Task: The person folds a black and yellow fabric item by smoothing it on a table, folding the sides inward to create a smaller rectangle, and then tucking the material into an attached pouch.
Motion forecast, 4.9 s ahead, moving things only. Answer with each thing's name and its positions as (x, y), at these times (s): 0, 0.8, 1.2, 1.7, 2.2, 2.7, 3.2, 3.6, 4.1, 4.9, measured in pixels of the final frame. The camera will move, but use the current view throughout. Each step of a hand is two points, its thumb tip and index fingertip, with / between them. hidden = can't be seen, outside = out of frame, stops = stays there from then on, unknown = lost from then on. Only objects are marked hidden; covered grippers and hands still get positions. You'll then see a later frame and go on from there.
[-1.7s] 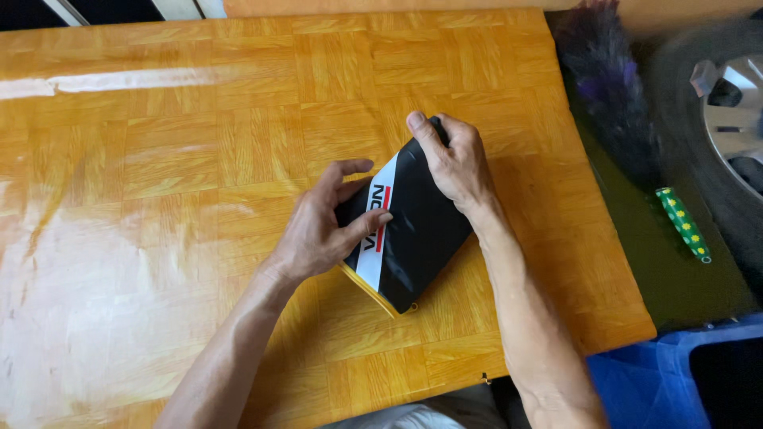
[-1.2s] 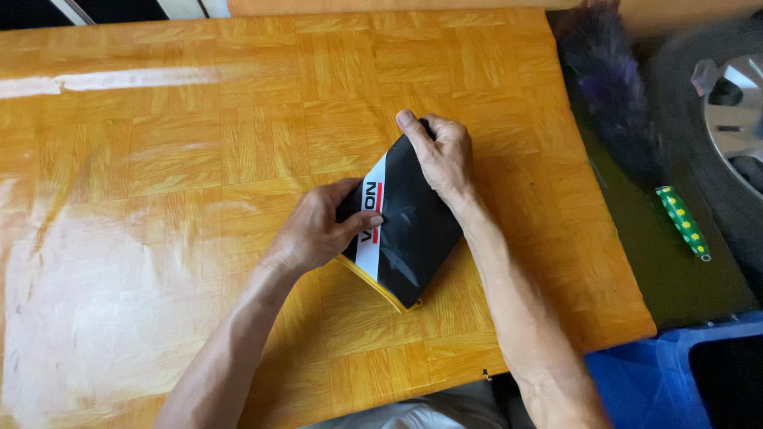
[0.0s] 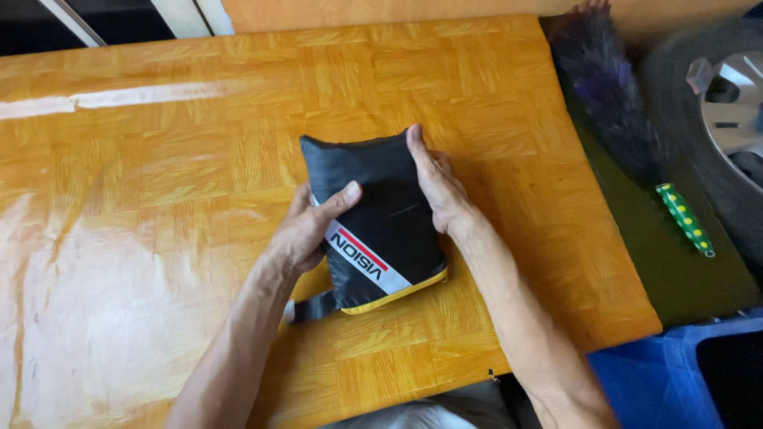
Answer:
black pouch with yellow zipper: (377, 220) (380, 216) (365, 212) (364, 209) (369, 214) (371, 209) (373, 216) (369, 217) (370, 221) (358, 203)
left hand: (360, 185)/(335, 179) (328, 156)/(331, 173) (378, 203)/(371, 159) (371, 204)/(357, 157) (308, 159)/(353, 151) (340, 157)/(343, 160) (344, 165)/(302, 120) (363, 196)/(357, 157) (377, 198)/(360, 163) (364, 195)/(349, 152)
right hand: (409, 118)/(418, 146) (405, 118)/(388, 143) (361, 172)/(372, 135) (355, 176)/(375, 139) (397, 147)/(372, 137) (398, 137)/(400, 170) (390, 144)/(403, 176) (354, 180)/(368, 151) (358, 180)/(368, 166) (351, 207)/(354, 160)

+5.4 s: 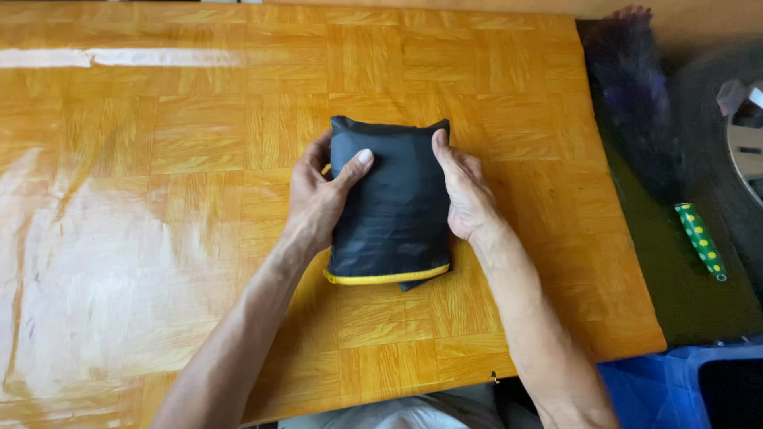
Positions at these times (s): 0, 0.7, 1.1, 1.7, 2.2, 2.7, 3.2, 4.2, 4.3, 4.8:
black pouch with yellow zipper: (390, 200) (394, 217) (387, 212) (382, 180) (377, 180) (397, 173) (378, 186) (386, 217) stops
left hand: (374, 152)/(344, 130) (390, 166)/(358, 167) (359, 143)/(317, 122) (391, 174)/(334, 104) (375, 174)/(368, 131) (370, 157)/(369, 116) (374, 142)/(357, 144) (359, 156)/(353, 170) (357, 159)/(350, 171) (372, 146)/(364, 165)
right hand: (439, 134)/(442, 145) (394, 161)/(430, 165) (396, 152)/(417, 133) (388, 169)/(413, 111) (372, 186)/(379, 136) (442, 142)/(382, 128) (408, 160)/(416, 126) (445, 138)/(436, 171) (439, 141)/(435, 174) (453, 135)/(439, 176)

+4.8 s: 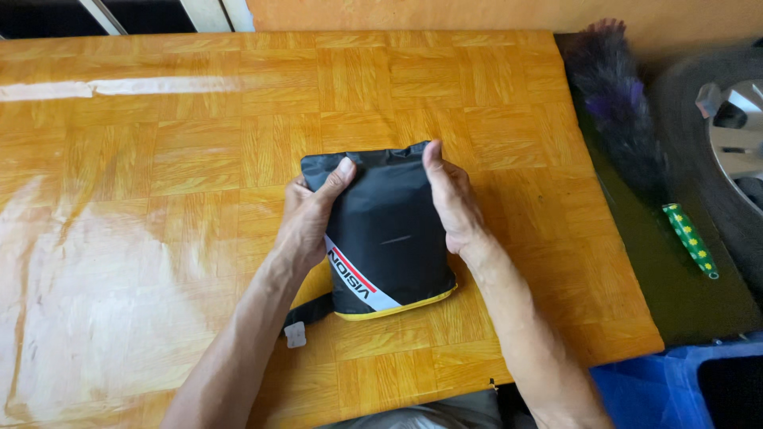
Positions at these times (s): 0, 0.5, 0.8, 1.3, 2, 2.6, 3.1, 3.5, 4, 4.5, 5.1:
black pouch with yellow zipper: (379, 231) (379, 233) (366, 212) (363, 209) (386, 215) (385, 216) (379, 195) (380, 198) (393, 190) stops
left hand: (360, 161)/(354, 179) (396, 206)/(393, 173) (377, 192)/(377, 148) (380, 191)/(371, 150) (363, 179)/(342, 128) (431, 260)/(383, 154) (425, 236)/(382, 144) (377, 195)/(313, 148) (392, 251)/(322, 191) (390, 250)/(329, 202) (375, 252)/(346, 208)
right hand: (437, 147)/(427, 187) (393, 173)/(399, 141) (370, 181)/(377, 140) (365, 177)/(374, 144) (376, 186)/(371, 158) (379, 184)/(386, 153) (383, 161)/(385, 130) (395, 183)/(402, 172) (363, 274)/(380, 278) (390, 272)/(392, 274) (394, 265)/(388, 264)

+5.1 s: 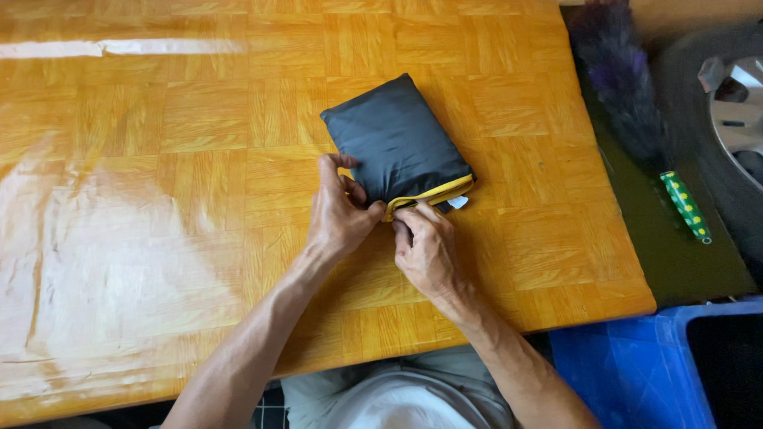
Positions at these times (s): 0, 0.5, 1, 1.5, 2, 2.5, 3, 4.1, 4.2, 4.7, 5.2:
black pouch with yellow zipper: (398, 145) (398, 143) (397, 142) (402, 147) (403, 150) (403, 152) (401, 155) (373, 176) (380, 175) (384, 199) (364, 186)
left hand: (379, 208)/(352, 164) (387, 199)/(363, 186) (384, 210)/(368, 196) (378, 213)/(375, 201) (374, 216)/(375, 206) (366, 213)/(369, 201) (351, 209)/(360, 197) (378, 168)/(343, 149) (371, 172)/(340, 158) (379, 173)/(361, 145) (328, 145)/(335, 147)
right hand: (397, 220)/(391, 219) (399, 222)/(399, 217) (404, 222)/(397, 210) (418, 216)/(410, 207) (435, 213)/(428, 205) (451, 212)/(446, 205) (457, 223)/(455, 220) (370, 155)/(388, 137) (381, 156)/(407, 137) (395, 152)/(393, 143) (390, 158)/(403, 115)

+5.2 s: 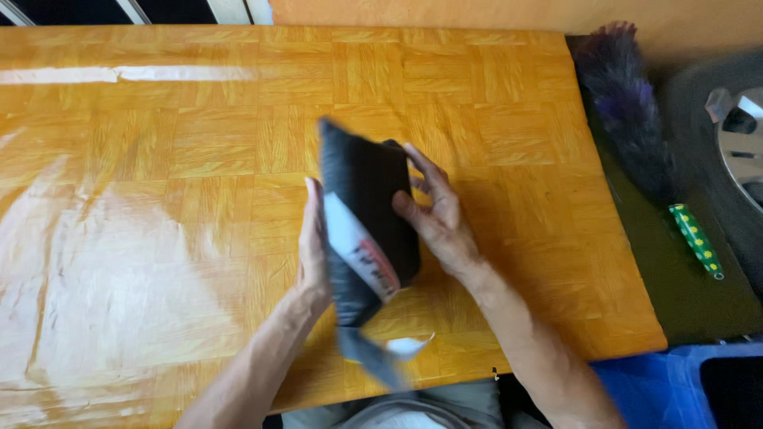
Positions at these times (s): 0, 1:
black pouch with yellow zipper: (368, 220) (390, 226)
left hand: (333, 178)/(339, 178) (380, 218)/(337, 137)
right hand: (395, 194)/(408, 150) (438, 156)/(450, 128)

